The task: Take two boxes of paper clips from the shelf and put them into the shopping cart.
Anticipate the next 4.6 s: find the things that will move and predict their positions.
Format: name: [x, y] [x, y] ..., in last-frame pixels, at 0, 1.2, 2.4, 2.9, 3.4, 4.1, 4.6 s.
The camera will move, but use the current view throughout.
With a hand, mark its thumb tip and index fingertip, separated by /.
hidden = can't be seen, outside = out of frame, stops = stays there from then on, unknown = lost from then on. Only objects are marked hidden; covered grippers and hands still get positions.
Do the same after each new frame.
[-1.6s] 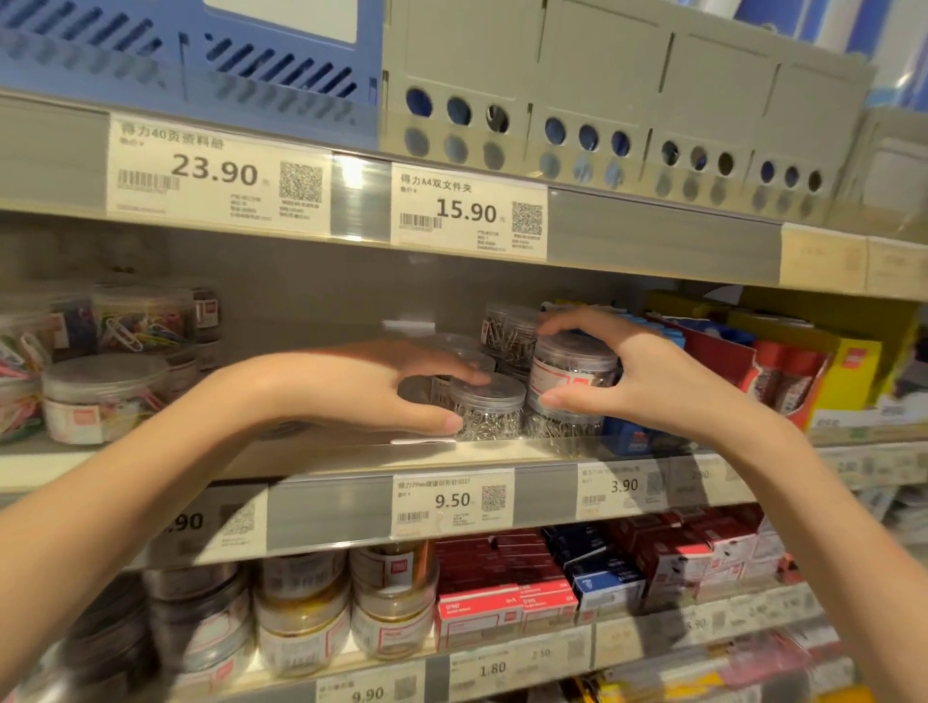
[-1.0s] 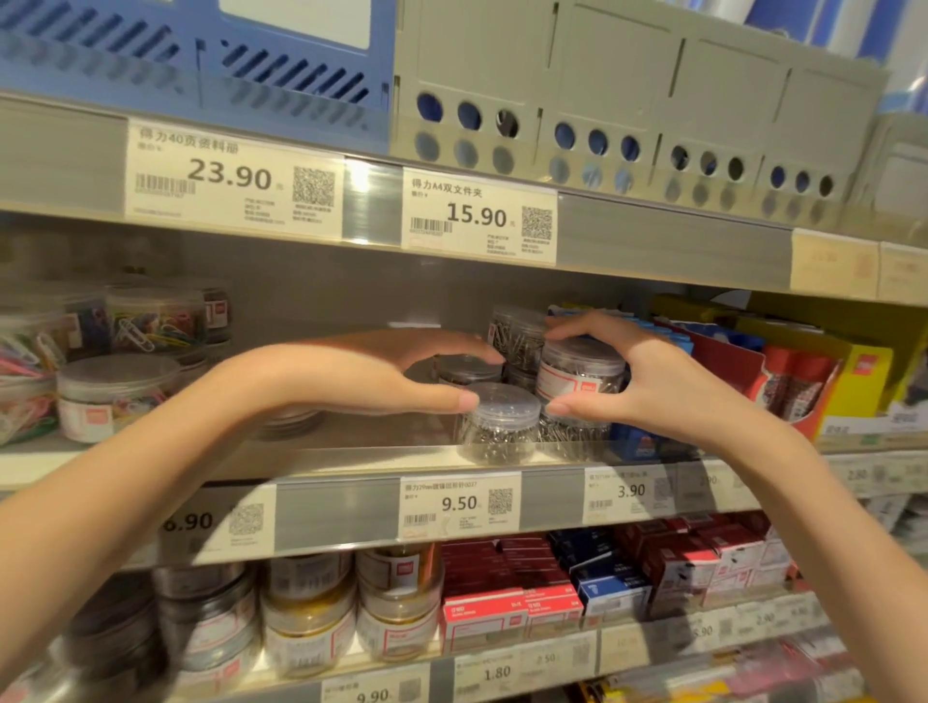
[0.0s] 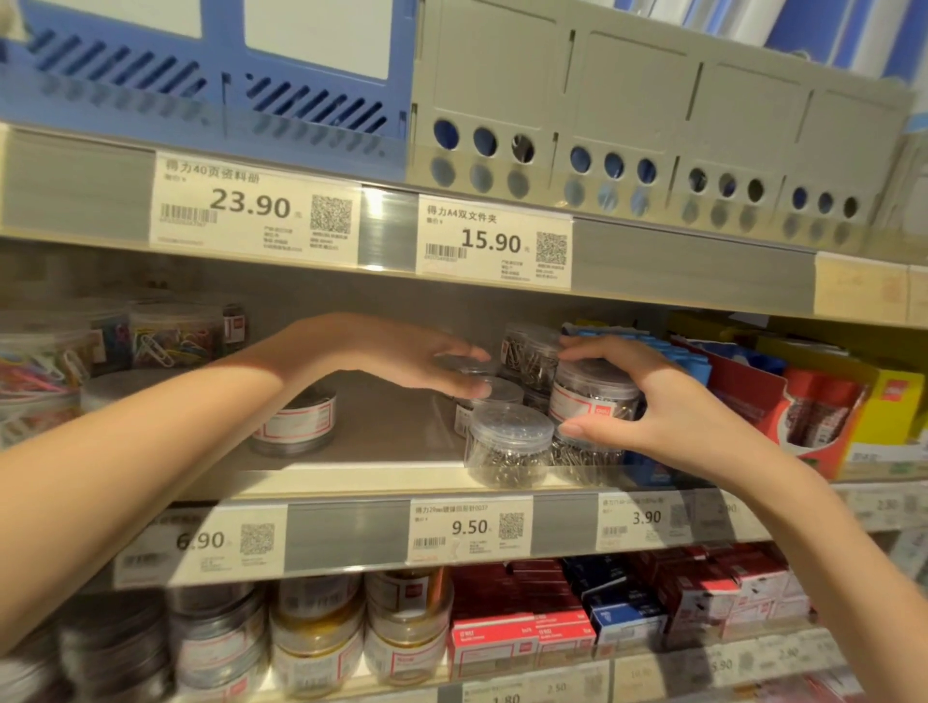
clear round paper clip tub with red and white label: [294, 419] [294, 419] [330, 406] [386, 368] [459, 349] [476, 349] [478, 347]
left hand: [496, 388]/[496, 358] [449, 391]/[474, 364] [386, 423]/[402, 393] [428, 372]/[426, 343] [478, 335]/[478, 314] [488, 350]/[492, 320] [480, 366]/[485, 321]
right hand: [555, 430]/[550, 355] [552, 410]/[531, 343] [515, 394]/[507, 360] [533, 416]/[521, 353] [533, 413]/[532, 371] [541, 412]/[529, 359] [545, 412]/[529, 357]

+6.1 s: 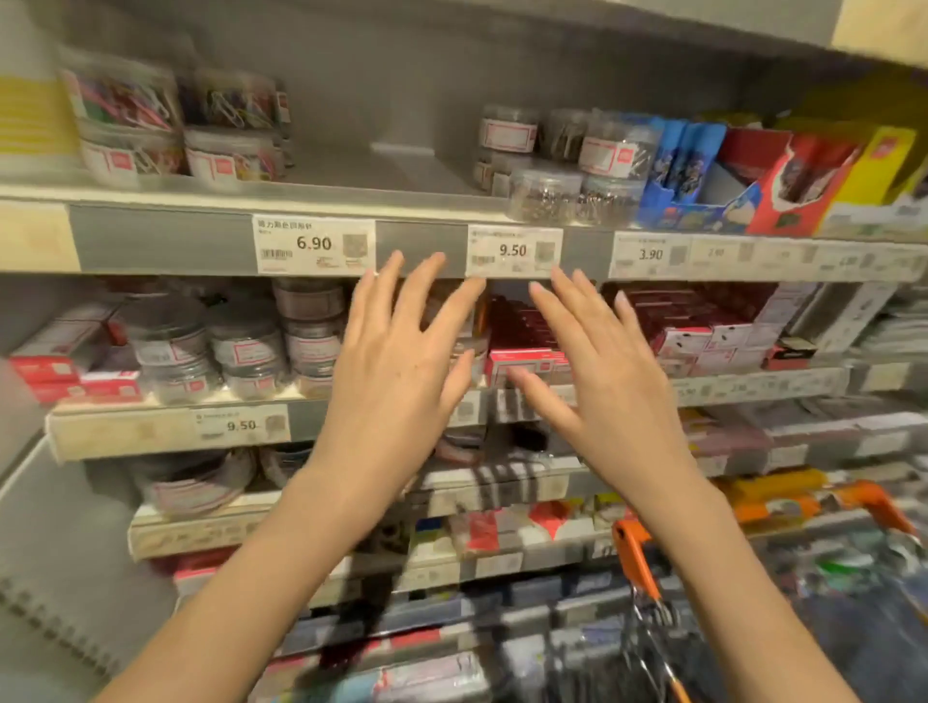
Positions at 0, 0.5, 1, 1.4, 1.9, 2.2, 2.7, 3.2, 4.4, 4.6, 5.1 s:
left hand: [462, 351]/[469, 278] [603, 554]/[612, 488] [760, 666]/[774, 606] outside outside outside outside outside outside outside outside
right hand: [515, 361]/[539, 281] [632, 575]/[654, 507] outside/[812, 653] outside outside outside outside outside outside outside outside

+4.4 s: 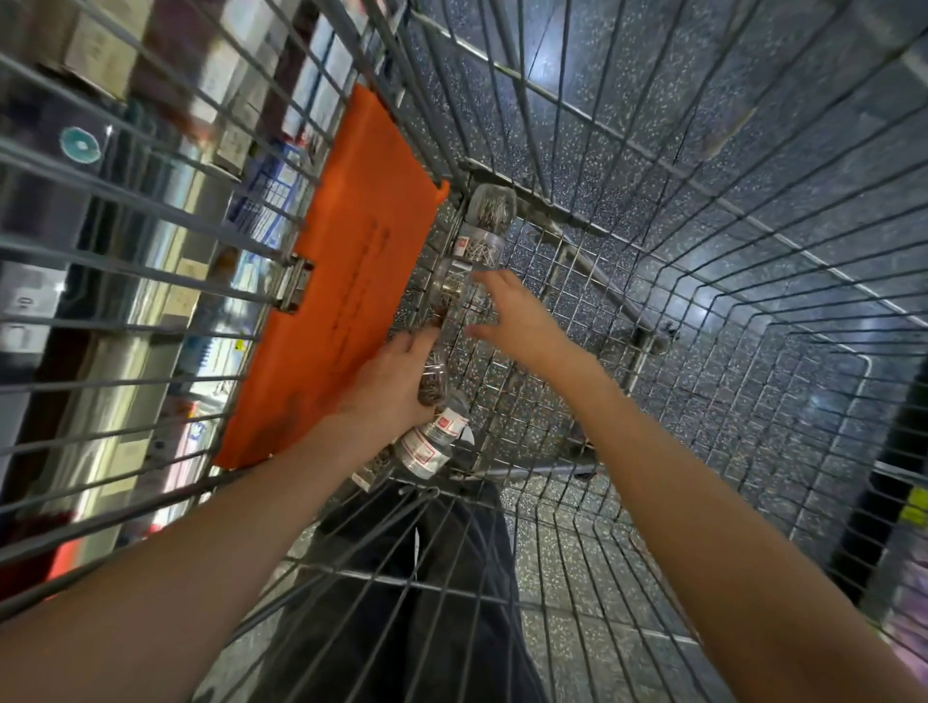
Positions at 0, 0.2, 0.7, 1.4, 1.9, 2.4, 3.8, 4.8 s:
clear round tub of silver paper clips: [452, 288] [452, 288] [453, 299] [476, 337] [473, 372] [464, 379] [455, 366] hidden
clear round paper clip tub with red logo label: [477, 248] [477, 248] [477, 248] [477, 248] [477, 248] [477, 248] [473, 272] hidden
left hand: [436, 413]/[438, 327] [446, 416]/[437, 341] [453, 408]/[433, 344] [471, 426]/[450, 345] [466, 410]/[453, 321] [468, 419]/[456, 334] [468, 404]/[443, 355] [281, 493]/[142, 116]
right hand: [467, 331]/[470, 274] [452, 313]/[462, 255] [451, 330]/[463, 280] [477, 370]/[480, 319] [471, 402]/[460, 342] [467, 411]/[453, 346] [473, 295]/[483, 251] unknown

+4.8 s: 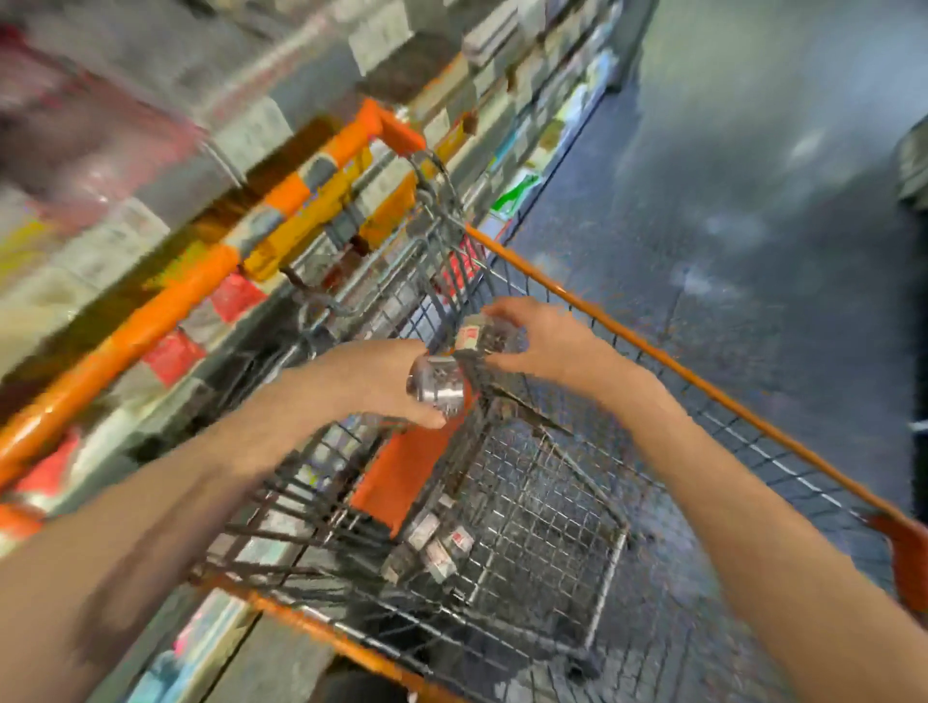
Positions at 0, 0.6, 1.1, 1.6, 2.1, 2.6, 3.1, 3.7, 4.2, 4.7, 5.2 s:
clear round tub of silver paper clips: [438, 384] outside hidden hidden hidden hidden hidden hidden hidden hidden hidden
clear round paper clip tub with red logo label: [487, 338] [79, 181] hidden hidden hidden hidden hidden hidden hidden hidden hidden
left hand: [449, 423]/[428, 365] outside unknown
right hand: [484, 357]/[482, 311] [189, 238]/[129, 132] unknown

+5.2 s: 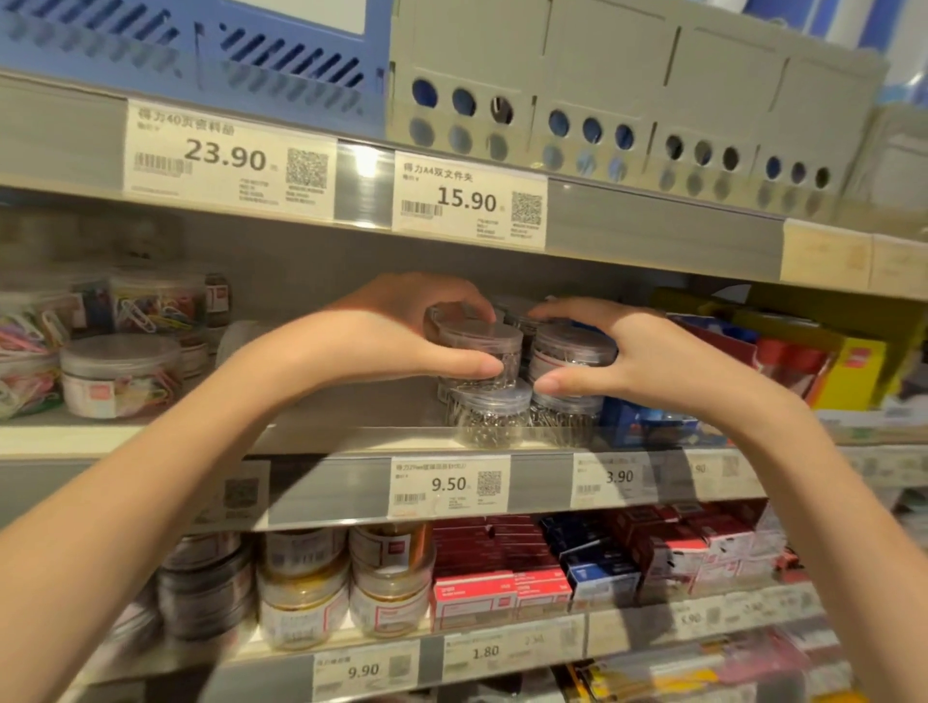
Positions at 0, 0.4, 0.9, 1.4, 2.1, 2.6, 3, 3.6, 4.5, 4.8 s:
left hand: [507, 369]/[505, 326] [516, 367]/[502, 310] [502, 409]/[505, 316] [497, 407]/[491, 283] [496, 405]/[497, 302] [486, 326]/[464, 258] [475, 374]/[468, 297] [462, 372]/[480, 284] [454, 396]/[473, 280] [377, 381]/[397, 325]
right hand: [535, 388]/[516, 307] [523, 377]/[502, 311] [525, 382]/[508, 320] [522, 383]/[516, 336] [524, 379]/[520, 319] [530, 378]/[511, 324] [526, 376]/[509, 328] [530, 377]/[508, 340] [516, 385]/[504, 313] [511, 388]/[492, 306]

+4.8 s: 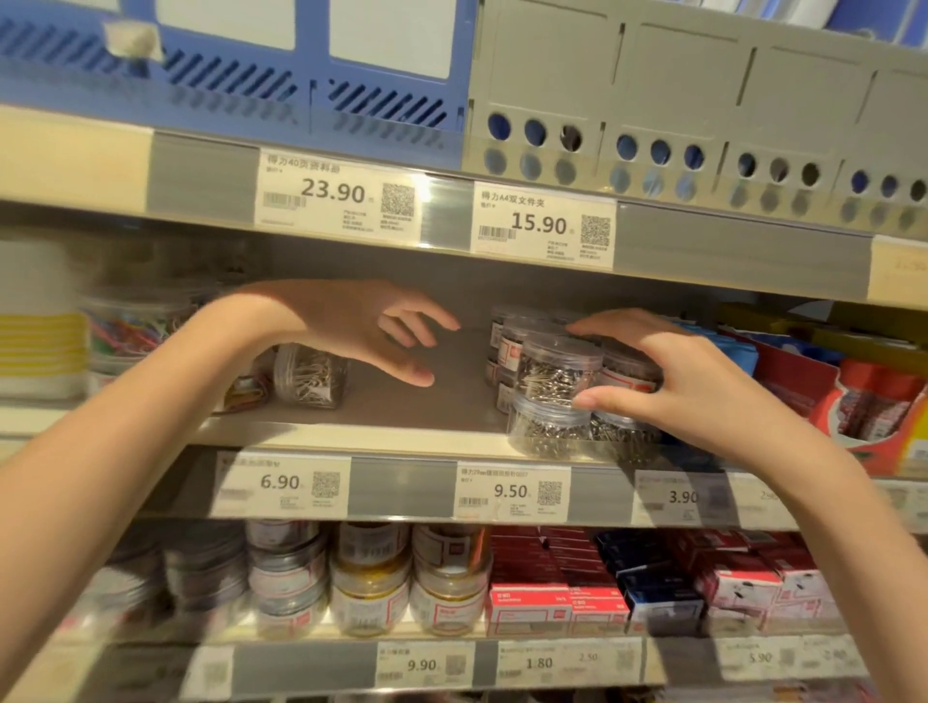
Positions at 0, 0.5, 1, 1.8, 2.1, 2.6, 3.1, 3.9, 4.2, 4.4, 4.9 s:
clear round tub of silver paper clips: [310, 375] [323, 357] [424, 382] [471, 409] [472, 413] [472, 415] [472, 415] hidden hidden hidden hidden
left hand: [445, 390]/[462, 337] [326, 401]/[358, 325] [436, 402]/[464, 345] [500, 434]/[509, 379] [496, 429]/[511, 377] [506, 407]/[507, 304] [575, 578]/[597, 469] outside outside outside outside
right hand: [573, 401]/[555, 322] [570, 421]/[553, 337] [571, 415]/[553, 339] [571, 417]/[555, 331] [576, 416]/[569, 333] [614, 451]/[623, 338] [637, 617]/[670, 480] outside outside outside outside

